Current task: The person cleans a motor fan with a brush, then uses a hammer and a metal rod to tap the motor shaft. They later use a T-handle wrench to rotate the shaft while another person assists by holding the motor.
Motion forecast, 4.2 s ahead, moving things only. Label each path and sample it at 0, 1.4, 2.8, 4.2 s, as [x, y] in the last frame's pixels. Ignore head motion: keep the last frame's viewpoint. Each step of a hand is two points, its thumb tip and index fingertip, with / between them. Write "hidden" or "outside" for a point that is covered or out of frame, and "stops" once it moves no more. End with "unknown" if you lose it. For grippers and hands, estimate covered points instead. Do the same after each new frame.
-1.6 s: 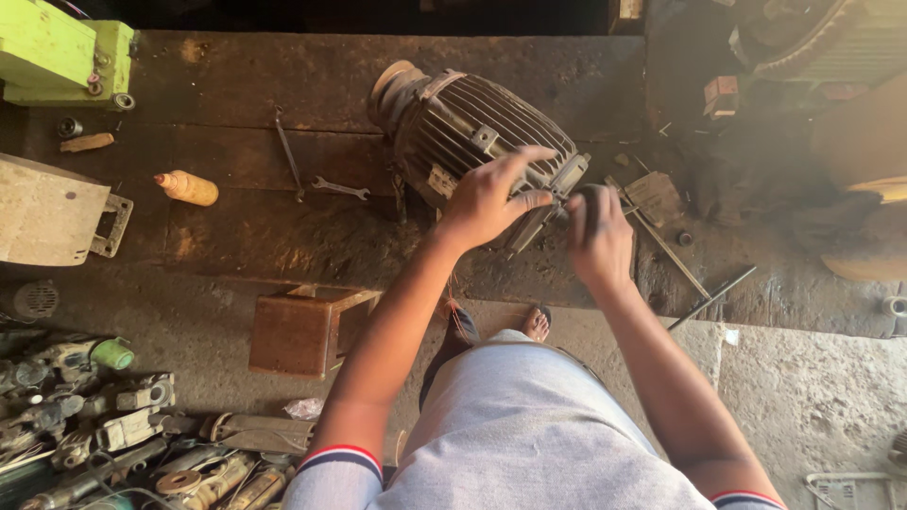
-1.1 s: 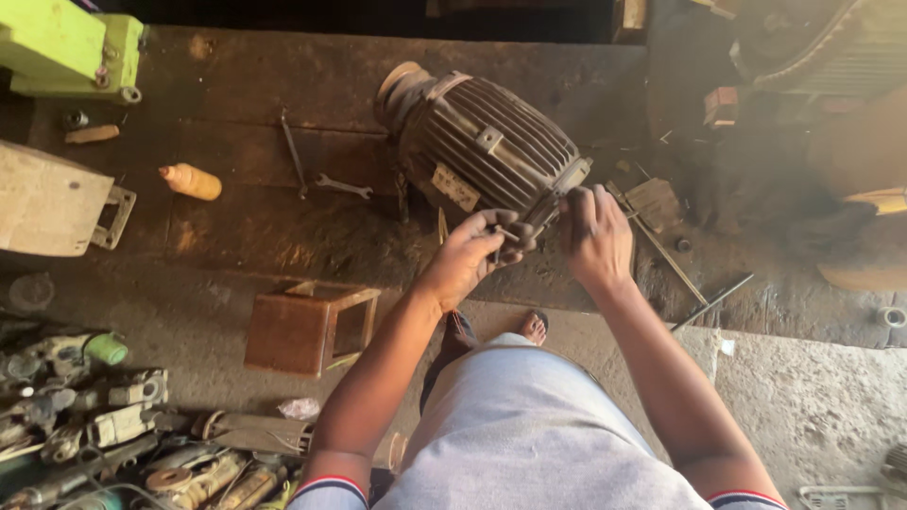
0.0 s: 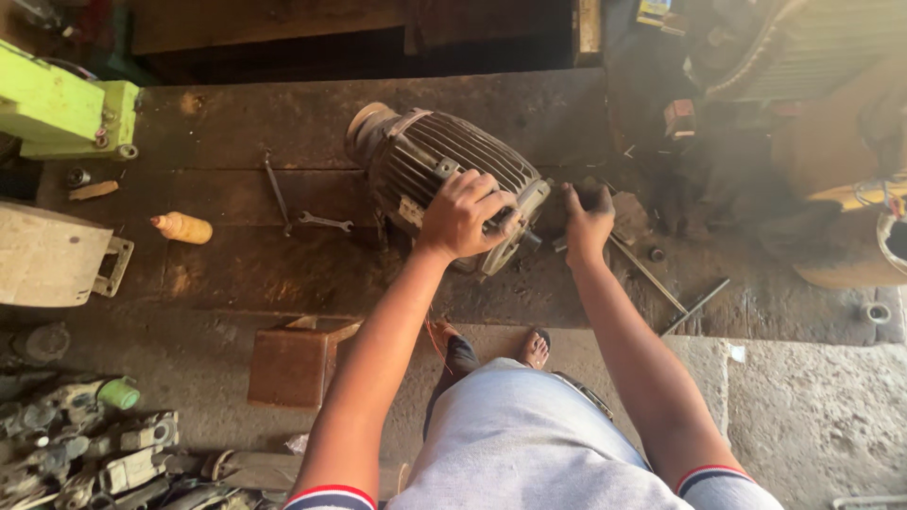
small metal bolt: [505, 220] [501, 224] hidden [497, 278]
left hand: [515, 216]/[506, 203] [526, 236]/[514, 206] [482, 199]/[496, 181] [496, 192]/[502, 164]
right hand: [565, 189]/[571, 190] [558, 182]/[560, 192] [567, 183]/[555, 195] [498, 278]/[506, 271]

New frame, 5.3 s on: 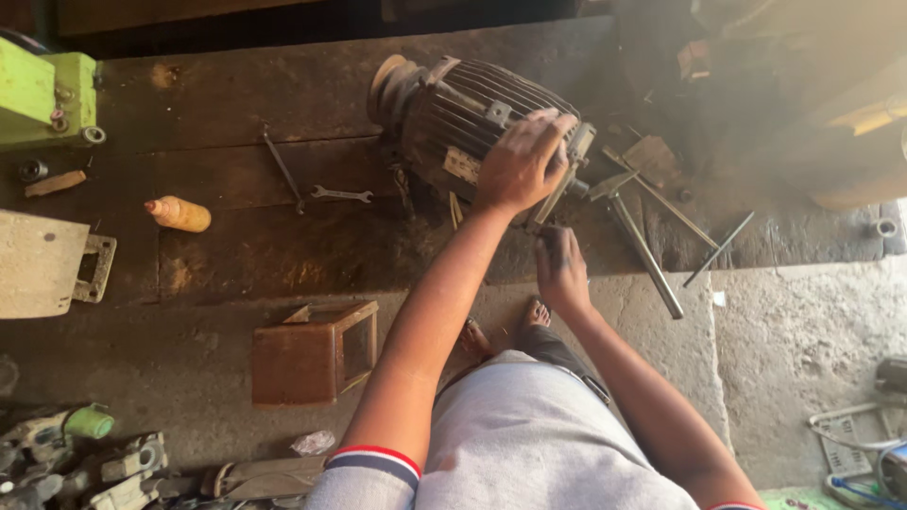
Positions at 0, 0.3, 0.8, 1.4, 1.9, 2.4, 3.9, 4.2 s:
left hand: [563, 141]/[571, 108] [564, 142]/[573, 109] [563, 140]/[569, 112] [594, 165]/[591, 135] [593, 160]/[585, 136] [595, 156]/[588, 132] [579, 148]/[570, 134] [569, 194]/[563, 182]
right hand: [544, 238]/[547, 233] [543, 233]/[544, 229] [546, 231]/[549, 237] [550, 219]/[537, 235] [543, 235]/[544, 229] [549, 222]/[546, 230] [693, 239]/[697, 223] [711, 246]/[692, 236]

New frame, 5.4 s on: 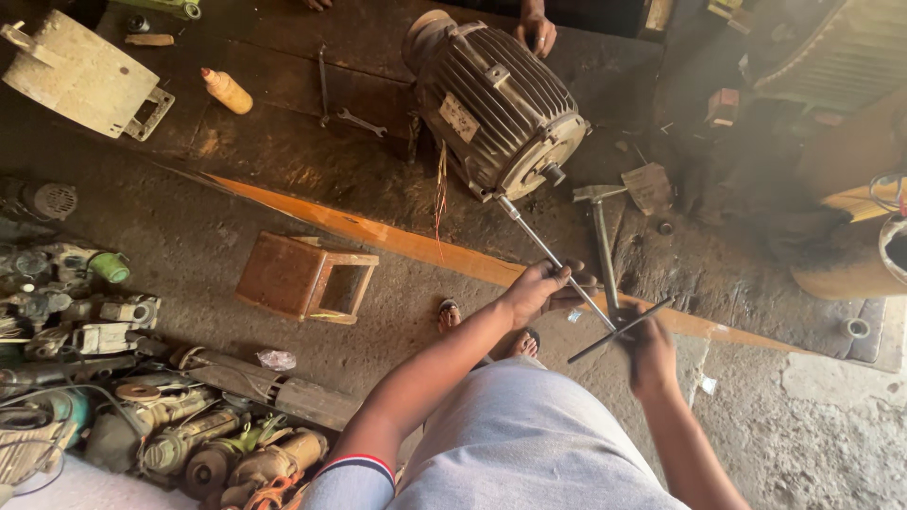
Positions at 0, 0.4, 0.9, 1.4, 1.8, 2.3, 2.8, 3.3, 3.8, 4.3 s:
left hand: [566, 269]/[580, 268] [565, 267]/[575, 265] [559, 267]/[568, 265] [557, 264]/[563, 266] [551, 256]/[555, 260] [553, 250]/[557, 254] [550, 248]/[556, 252] [550, 248]/[554, 250] [547, 247]/[551, 250] [549, 240]/[552, 244]
right hand: [637, 311]/[645, 300] [627, 342]/[633, 343] [619, 342]/[653, 328] [607, 350]/[611, 347] [622, 345]/[637, 335] [618, 338]/[617, 350] [616, 345]/[647, 333] [576, 336]/[613, 317] [594, 347]/[624, 318] [647, 300]/[609, 313]

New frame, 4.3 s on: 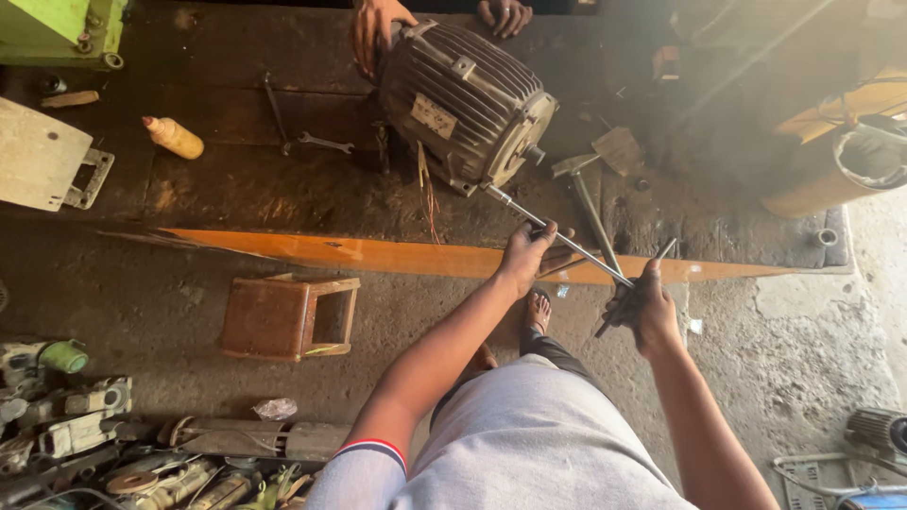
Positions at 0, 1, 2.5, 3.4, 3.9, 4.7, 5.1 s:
metal T-handle socket wrench: [570, 244] [631, 187] [618, 190] [630, 195] [628, 199] [633, 185] [637, 193]
left hand: [552, 226]/[554, 229] [608, 173]/[609, 164] [629, 192]/[631, 191] [633, 194]/[632, 189] [630, 198]/[618, 189] [658, 220]/[692, 186] [654, 215]/[654, 210]
right hand: [655, 265]/[620, 284] [689, 232]/[691, 219] [707, 253]/[700, 248] [686, 225]/[670, 224] [658, 253]/[675, 209] [693, 202]/[676, 201] [697, 251]/[681, 222]

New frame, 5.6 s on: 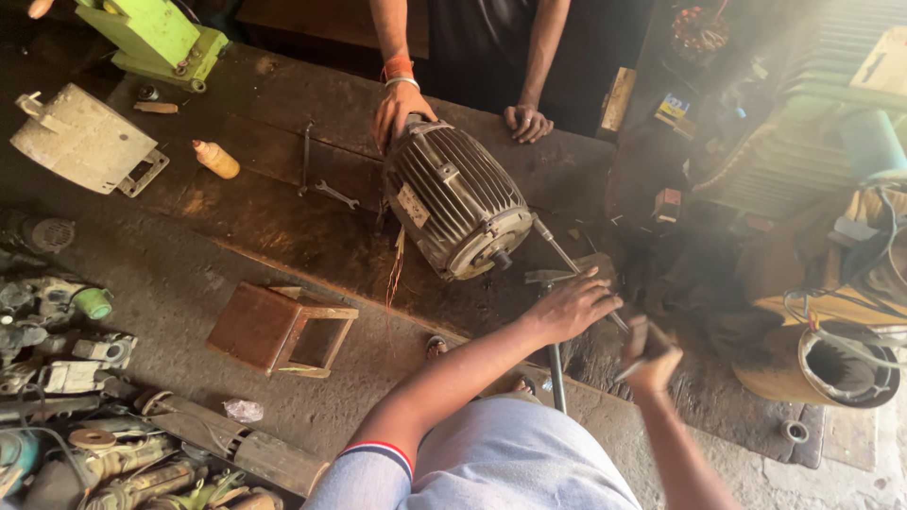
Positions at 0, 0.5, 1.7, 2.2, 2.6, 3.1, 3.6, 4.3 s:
left hand: [598, 305]/[618, 298] [604, 305]/[622, 303] [600, 307]/[617, 304] [602, 297]/[617, 297] [603, 298]/[618, 292] [602, 297]/[614, 295] [596, 292]/[612, 293] [652, 385]/[672, 348]
right hand: [642, 309]/[643, 306] [653, 345]/[666, 315] [625, 323]/[646, 307] [651, 346]/[661, 316] [652, 307]/[638, 317] [651, 353]/[651, 314] [604, 345]/[620, 338] [624, 336]/[639, 325]

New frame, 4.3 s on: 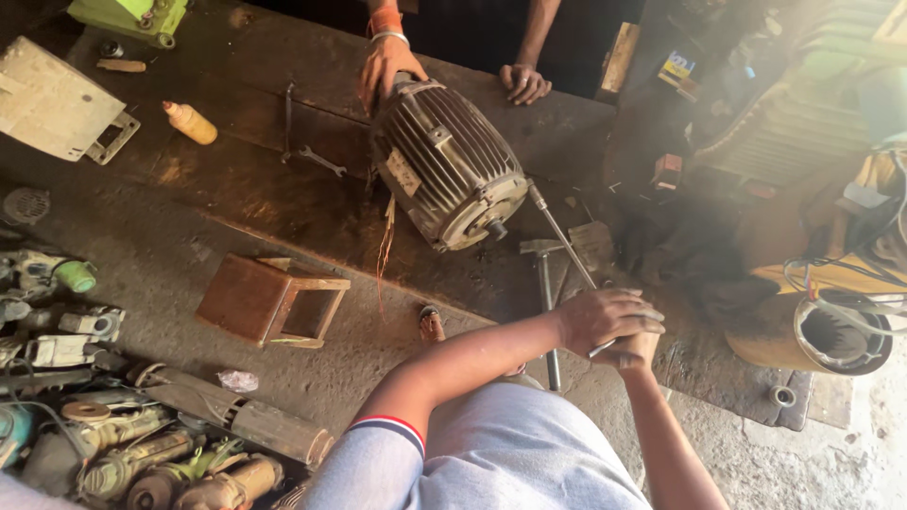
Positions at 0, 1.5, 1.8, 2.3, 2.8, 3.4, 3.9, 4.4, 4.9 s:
metal T-handle socket wrench: [577, 261] [505, 321] [499, 317] [511, 317] [507, 326] [509, 314] stops
left hand: [640, 366]/[662, 329] [497, 319]/[509, 315] [498, 362]/[521, 338] [624, 417]/[605, 399] [541, 339]/[540, 330] [513, 376]/[540, 358] [537, 342]/[548, 334] [532, 351]/[540, 335] [518, 388]/[554, 355]
right hand: [615, 311]/[629, 300] [531, 367]/[537, 354] [534, 367]/[540, 363] [558, 365]/[552, 367] [567, 385]/[585, 370] [568, 363]/[549, 360] [576, 398]/[571, 391] [523, 367]/[543, 366] [556, 359]/[554, 362]

